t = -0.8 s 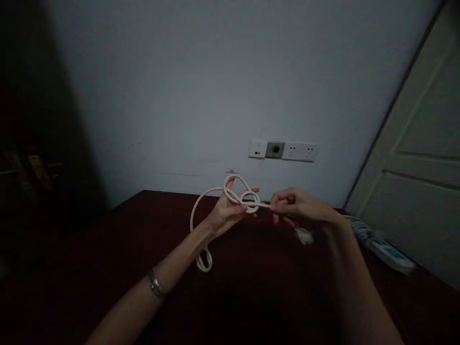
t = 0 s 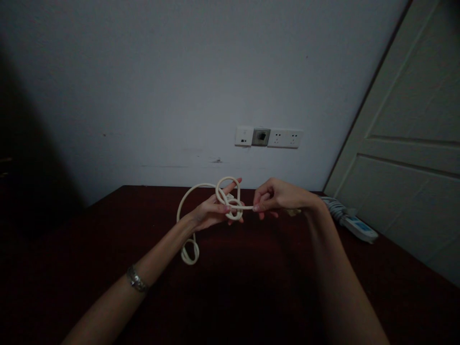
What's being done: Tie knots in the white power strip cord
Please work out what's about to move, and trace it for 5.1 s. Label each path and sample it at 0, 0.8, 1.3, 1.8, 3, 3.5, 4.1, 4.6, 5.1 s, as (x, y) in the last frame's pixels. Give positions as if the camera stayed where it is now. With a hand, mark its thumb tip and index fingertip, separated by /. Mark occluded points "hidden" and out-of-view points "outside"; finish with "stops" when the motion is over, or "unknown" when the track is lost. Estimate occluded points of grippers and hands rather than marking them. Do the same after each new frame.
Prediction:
white power strip cord with plug: (226, 201) (214, 194) (213, 194) (213, 196) (210, 193) (211, 193) (214, 195) (215, 203) (218, 193)
left hand: (230, 211)/(240, 180) (218, 202)/(223, 166) (220, 205)/(219, 166) (224, 210)/(222, 169) (211, 200)/(213, 164) (219, 202)/(213, 163) (230, 214)/(223, 170) (239, 230)/(237, 179) (229, 197)/(238, 186)
right hand: (254, 212)/(257, 213) (249, 215)/(246, 207) (249, 200)/(252, 210) (238, 202)/(238, 211) (255, 195)/(247, 186) (255, 189)/(249, 184) (236, 195)/(226, 186) (230, 206)/(218, 195) (231, 193)/(227, 193)

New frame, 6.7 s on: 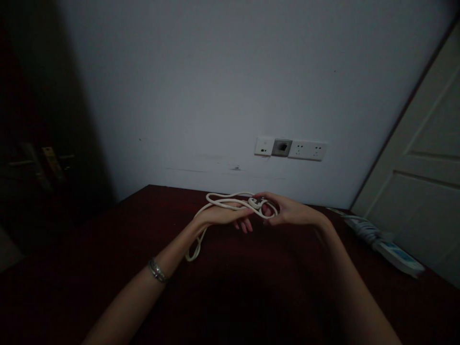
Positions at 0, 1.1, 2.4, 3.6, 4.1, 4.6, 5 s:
white power strip cord with plug: (241, 202) (252, 205) (247, 238) (259, 301) (268, 297) (247, 249) (242, 285)
left hand: (255, 210)/(260, 217) (231, 254)/(263, 240) (216, 173)/(218, 170) (260, 263)/(258, 260) (274, 286)/(269, 281) (257, 238)/(231, 228) (240, 267)/(254, 268)
right hand: (265, 224)/(253, 202) (276, 218)/(269, 202) (266, 214)/(256, 201) (306, 168)/(304, 163) (375, 182)/(392, 173) (374, 183)/(401, 170) (355, 175)/(380, 160)

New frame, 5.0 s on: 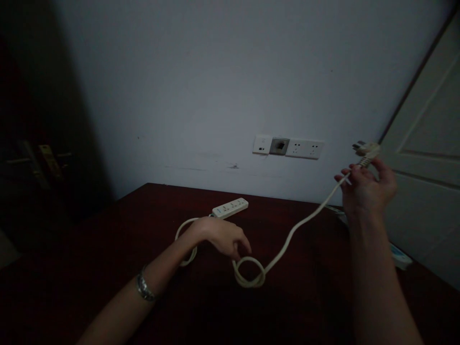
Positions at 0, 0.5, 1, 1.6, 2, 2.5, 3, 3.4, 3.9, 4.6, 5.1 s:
white power strip cord with plug: (239, 277) (231, 256) (232, 223) (244, 235) (237, 199) (244, 207) (245, 210) (246, 214) (250, 204) stops
left hand: (237, 260)/(250, 262) (231, 247)/(242, 251) (224, 225)/(240, 229) (251, 253)/(257, 226) (250, 209)/(241, 192) (250, 219)/(250, 191) (251, 218)/(250, 183) (252, 224)/(253, 189) (261, 211)/(256, 187) (254, 208)/(252, 186) (254, 208)/(252, 187)
right hand: (348, 171)/(371, 157) (354, 172)/(380, 159) (331, 176)/(359, 160) (301, 192)/(293, 183) (287, 189)/(293, 204) (260, 185)/(260, 190) (276, 184)/(263, 179) (261, 184)/(266, 190) (281, 179)/(282, 184) (266, 185)/(272, 190) (257, 192)/(262, 195)

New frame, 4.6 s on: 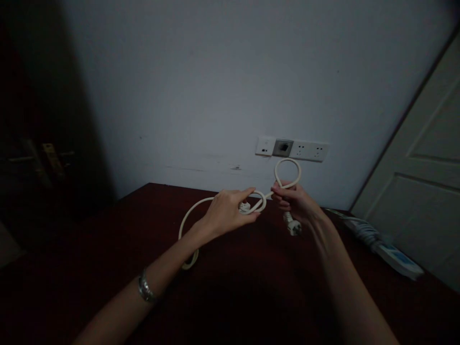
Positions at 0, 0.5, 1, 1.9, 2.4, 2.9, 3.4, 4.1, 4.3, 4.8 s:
white power strip cord with plug: (251, 210) (253, 212) (255, 212) (251, 213) (242, 203) (242, 207) (245, 208) (257, 208) stops
left hand: (258, 213)/(256, 189) (257, 213)/(256, 190) (260, 215)/(261, 194) (255, 216)/(257, 193) (249, 205)/(250, 188) (248, 209)/(248, 194) (253, 210)/(252, 191) (265, 220)/(262, 188) (264, 219)/(262, 187) (266, 222)/(263, 188)
right hand: (271, 189)/(277, 194) (261, 197)/(266, 199) (289, 190)/(282, 184) (265, 201)/(265, 196) (273, 198)/(265, 196) unknown

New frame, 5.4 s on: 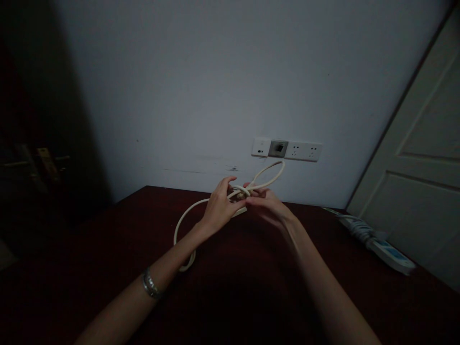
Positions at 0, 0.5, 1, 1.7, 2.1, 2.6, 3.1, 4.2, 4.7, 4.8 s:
white power strip cord with plug: (241, 193) (244, 198) (242, 199) (244, 203) (243, 202) (242, 203) (242, 214) (244, 225) (247, 228) (251, 228)
left hand: (249, 201)/(238, 180) (240, 202)/(246, 192) (236, 193)/(241, 193) (244, 203)/(235, 183) (244, 200)/(242, 194) (238, 192)/(238, 205) (242, 195)/(243, 206) (255, 207)/(254, 224) (250, 202)/(267, 232) (255, 203)/(265, 228)
right hand: (249, 202)/(244, 189) (255, 195)/(254, 192) (250, 194)/(251, 189) (250, 193)/(248, 191) (246, 194)/(242, 195) (260, 205)/(260, 217) (243, 207)/(243, 208) (264, 181)/(268, 185) (277, 174)/(283, 180) (267, 176)/(273, 182)

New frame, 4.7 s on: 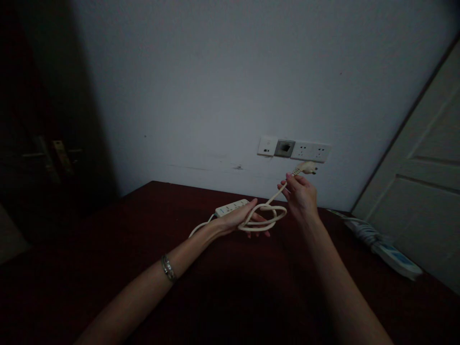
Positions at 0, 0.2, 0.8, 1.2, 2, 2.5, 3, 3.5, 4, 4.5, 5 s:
white power strip cord with plug: (253, 225) (257, 225) (257, 231) (259, 236) (257, 235) (260, 248) (258, 237) (256, 237) (254, 237) (254, 233) (245, 215)
left hand: (257, 200)/(272, 230) (262, 201)/(270, 226) (271, 231)/(271, 233) (266, 225)/(268, 230) (266, 208)/(257, 228) (282, 240)/(262, 244) (275, 224)/(266, 235) (273, 212)/(266, 225) (274, 222)/(266, 227) (267, 212)/(261, 215) (247, 194)/(248, 201)
right hand: (285, 173)/(290, 179) (275, 175)/(280, 181) (268, 180)/(273, 184) (273, 181)/(279, 185) (278, 184)/(279, 187) (268, 190)/(266, 191) (285, 185)/(286, 188) (295, 183)/(295, 186) (298, 181)/(298, 185) (324, 179)/(326, 181) (361, 182)/(371, 188)

